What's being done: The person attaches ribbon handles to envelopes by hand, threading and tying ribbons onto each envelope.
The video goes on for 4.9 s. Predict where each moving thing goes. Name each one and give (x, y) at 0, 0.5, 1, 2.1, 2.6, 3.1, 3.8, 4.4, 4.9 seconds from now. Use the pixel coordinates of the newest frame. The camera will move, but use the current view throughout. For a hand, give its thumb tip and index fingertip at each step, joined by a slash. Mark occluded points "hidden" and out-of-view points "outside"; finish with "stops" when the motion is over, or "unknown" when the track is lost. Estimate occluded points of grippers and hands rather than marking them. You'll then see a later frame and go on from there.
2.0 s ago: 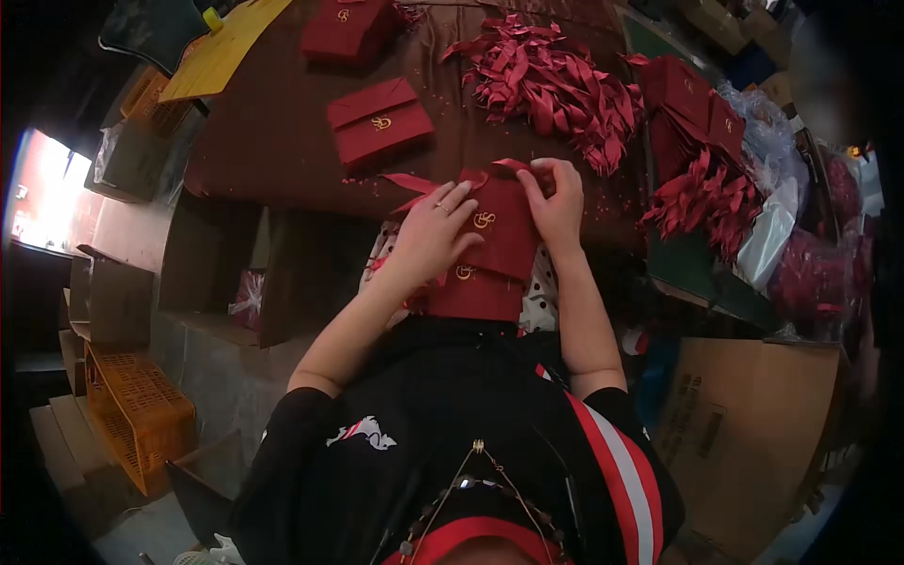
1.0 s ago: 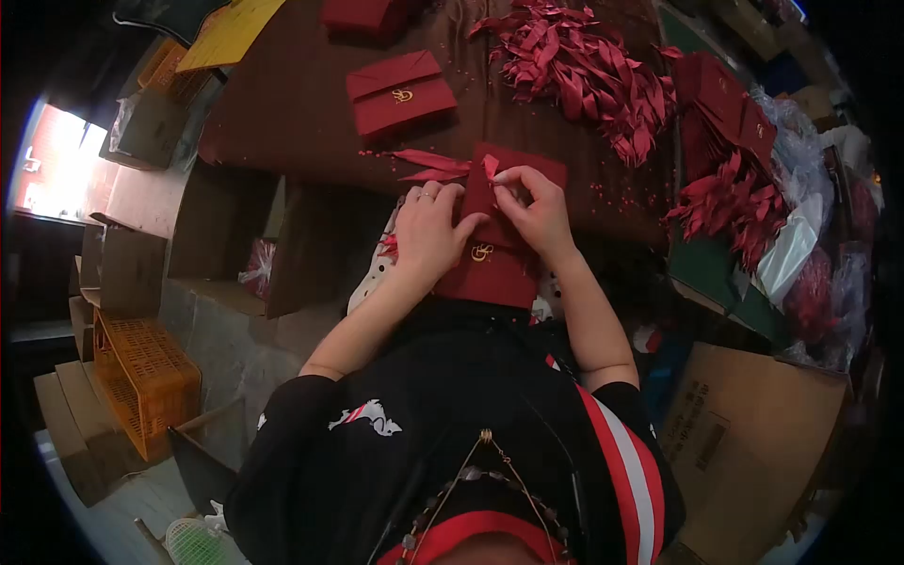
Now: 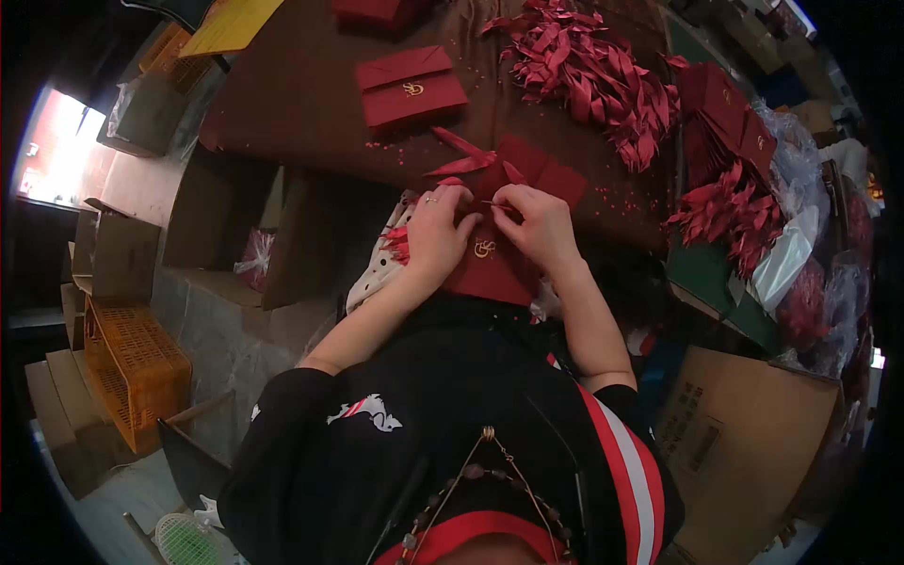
red envelope with gold logo: (525, 186) (528, 184) (537, 190) (565, 220) (518, 260) (499, 261) stops
red envelope with gold logo: (410, 85) (410, 85) (410, 85) (410, 85) (410, 85) (414, 82) (453, 128) (494, 178) (486, 170)
red satin ribbon: (482, 158) (485, 158) (482, 165) (468, 206) (423, 196) (453, 251) stops
red satin ribbon: hidden hidden hidden hidden hidden hidden (578, 141) (579, 179) (582, 177)
left hand: (476, 216)/(466, 198) (478, 218)/(475, 198) (469, 221)/(481, 197) (394, 218)/(395, 213) (476, 253)/(493, 209) (431, 124)/(421, 77) (462, 167)/(463, 151) (497, 180)/(501, 151) (511, 219)/(520, 185)
right hand: (497, 208)/(502, 202) (492, 214)/(502, 208) (498, 207)/(503, 201) (522, 177)/(540, 150) (516, 199)/(515, 185) (586, 125)/(592, 107) (581, 158)/(581, 147) (594, 166)/(596, 159) (590, 170)/(601, 167)

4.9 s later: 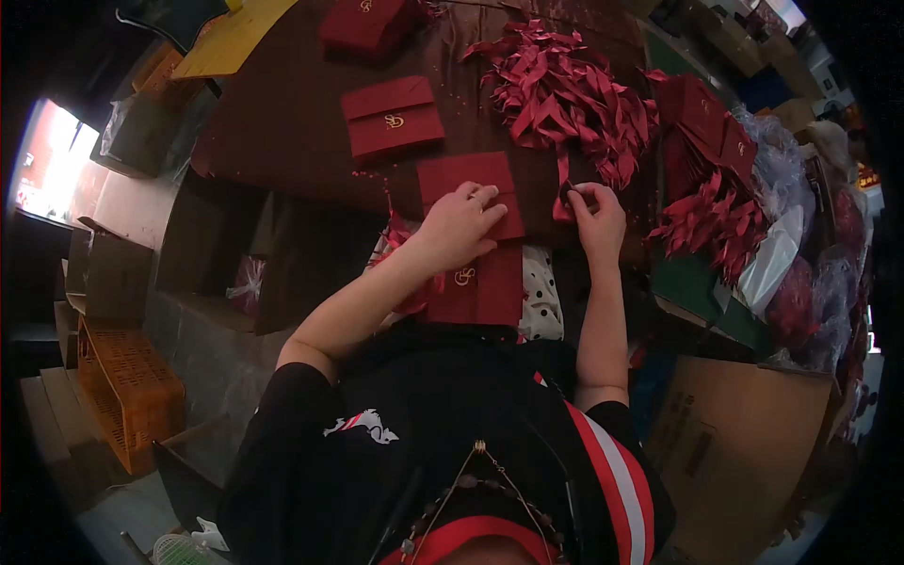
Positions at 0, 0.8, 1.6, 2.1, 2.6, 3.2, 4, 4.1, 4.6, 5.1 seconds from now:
red envelope with gold logo: (469, 195) (483, 213) (482, 215) (482, 225) (483, 229) (486, 232) (510, 217) (510, 216) (518, 219) (519, 218)
red satin ribbon: (562, 198) (553, 174) (543, 183) (548, 186) (544, 184) (544, 184) (563, 195) (563, 193) (567, 195) (453, 187)
left hand: (494, 242)/(501, 209) (477, 199)/(461, 165) (468, 203)/(452, 181) (472, 208)/(464, 186) (472, 216)/(472, 192) (477, 218)/(480, 193) (479, 192)/(484, 175) (483, 194)/(486, 179) (486, 196)/(488, 185) (408, 185)/(402, 176)
right hand: (570, 191)/(581, 187) (497, 189)/(499, 182) (487, 198)/(488, 189) (485, 203)/(488, 194) (488, 209)/(492, 200) (490, 207)/(495, 200) (500, 190)/(506, 183) (501, 190)/(508, 184) (504, 191)/(511, 183) (505, 199)/(525, 178)

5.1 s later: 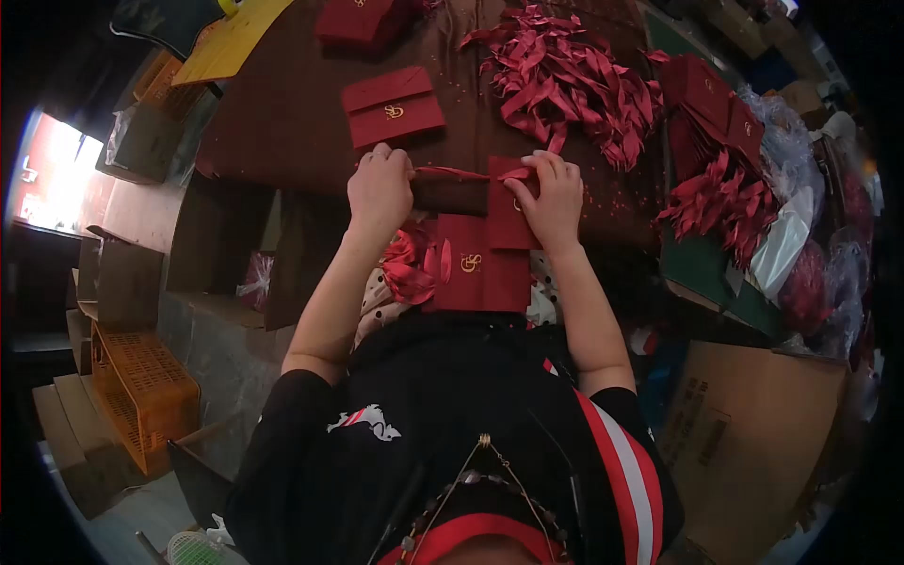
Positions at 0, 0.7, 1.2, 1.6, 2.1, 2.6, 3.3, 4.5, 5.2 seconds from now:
red envelope with gold logo: (524, 203) (514, 196) (510, 189) (511, 188) (515, 185) stops
red satin ribbon: (455, 174) (495, 156) (490, 145) (469, 152) (472, 153) (472, 157) (465, 162) (468, 161) (477, 166)
left hand: (409, 174)/(404, 165) (484, 210)/(485, 185) (478, 197)/(473, 169) (477, 226)/(460, 198) (469, 218)/(463, 198) (471, 220)/(469, 196) (472, 221)/(468, 198) (465, 212)/(471, 198) (460, 228)/(478, 177)
right hand: (509, 184)/(527, 162) (561, 132)/(562, 131) (561, 151)/(557, 135) (494, 188)/(499, 182) (488, 206)/(491, 203) (487, 209)/(491, 204) (483, 211)/(485, 204) (486, 220)/(494, 195) (495, 207)/(510, 171)

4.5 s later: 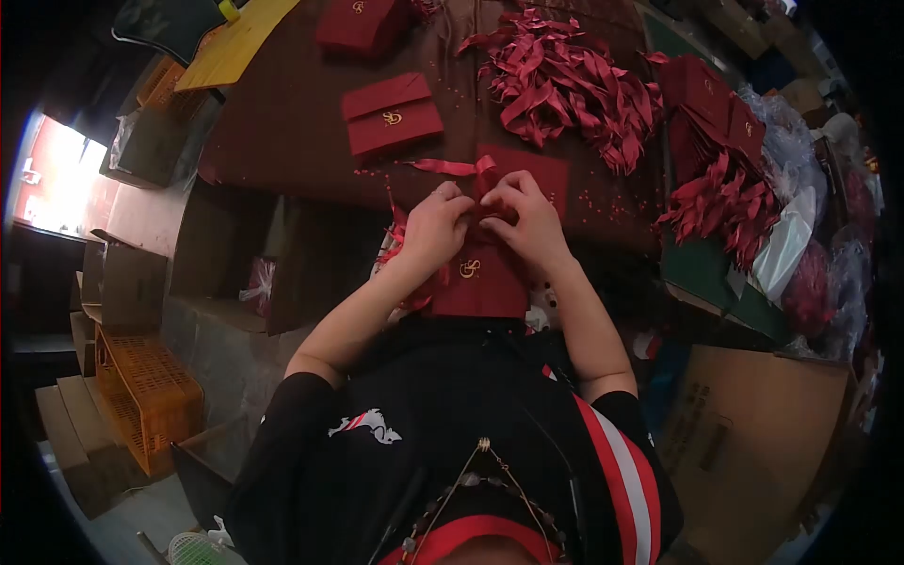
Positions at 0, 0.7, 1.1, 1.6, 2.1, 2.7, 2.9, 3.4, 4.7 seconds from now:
red envelope with gold logo: (520, 194) (518, 194) (513, 196) (485, 220) (484, 221) (495, 225) (493, 226) (494, 226) (483, 229)
red satin ribbon: (466, 167) (470, 176) (458, 169) (438, 181) (417, 193) stops
red satin ribbon: hidden hidden hidden hidden hidden (546, 137) (538, 134) (613, 178) (569, 203)
left hand: (464, 218)/(469, 204) (458, 234)/(475, 183) (450, 194)/(469, 177) (456, 175)/(449, 144) (470, 234)/(444, 193) (477, 237)/(458, 195) (474, 239)/(454, 195) (477, 239)/(456, 196) (464, 229)/(445, 204)
right hand: (484, 226)/(492, 201) (493, 212)/(508, 177) (548, 170)/(552, 162) (544, 149)/(550, 148) (544, 150)/(550, 150) (539, 143)/(553, 143) (533, 137)/(540, 136) (635, 185)/(633, 172) (490, 200)/(487, 187)

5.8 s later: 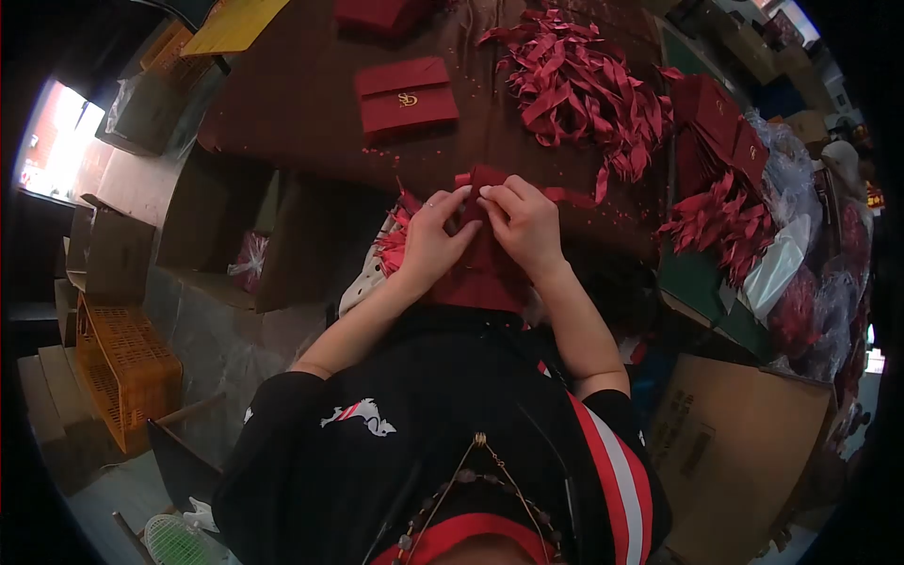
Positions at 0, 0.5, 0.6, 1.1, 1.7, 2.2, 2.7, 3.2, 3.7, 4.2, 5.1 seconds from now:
red envelope with gold logo: (486, 229) (488, 229) (488, 229) (491, 229) (492, 230) (494, 242) (496, 246) (492, 248) (511, 187) (508, 190) (517, 192)
red satin ribbon: (575, 198) (581, 200) (581, 200) (581, 198) (578, 197) (576, 196) (578, 196) (571, 194) (494, 152) (443, 156) (505, 157)
left hand: (475, 226)/(470, 189) (474, 227)/(471, 193) (474, 227)/(470, 193) (477, 227)/(472, 195) (479, 226)/(474, 191) (476, 236)/(475, 200) (482, 235)/(480, 197) (478, 212)/(487, 192) (472, 157)/(474, 151) (385, 160)/(384, 153) (492, 220)/(493, 192)
right hand: (485, 202)/(488, 195) (493, 204)/(498, 201) (494, 206)/(498, 202) (495, 196)/(499, 193) (491, 197)/(497, 197) (492, 206)/(500, 202) (496, 212)/(498, 204) (499, 205)/(502, 198) (497, 189)/(511, 148) (499, 190)/(523, 143) (575, 145)/(579, 149)

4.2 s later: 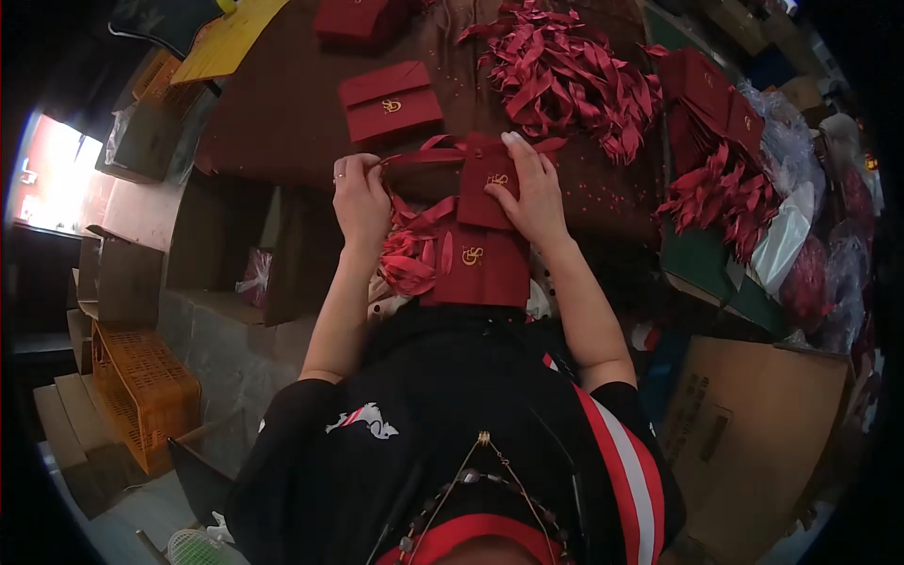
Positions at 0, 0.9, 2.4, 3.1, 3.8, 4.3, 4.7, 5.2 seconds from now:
red envelope with gold logo: (497, 184) (507, 186) (519, 175) stops
red satin ribbon: (429, 157) (494, 152) (470, 151) (472, 165) (471, 158) stops
left hand: (374, 167)/(371, 160) (484, 216)/(483, 188) (473, 206)/(462, 187) (477, 217)/(476, 202) (473, 210)/(469, 196) (471, 209)/(473, 195) (470, 205)/(473, 192) (469, 196)/(476, 181)
right hand: (489, 185)/(507, 136) (563, 133)/(567, 136) (488, 204)/(487, 195) (485, 203)/(486, 193) (493, 208)/(496, 201) (487, 211)/(491, 205) (484, 207)/(489, 199) (490, 200)/(496, 190)

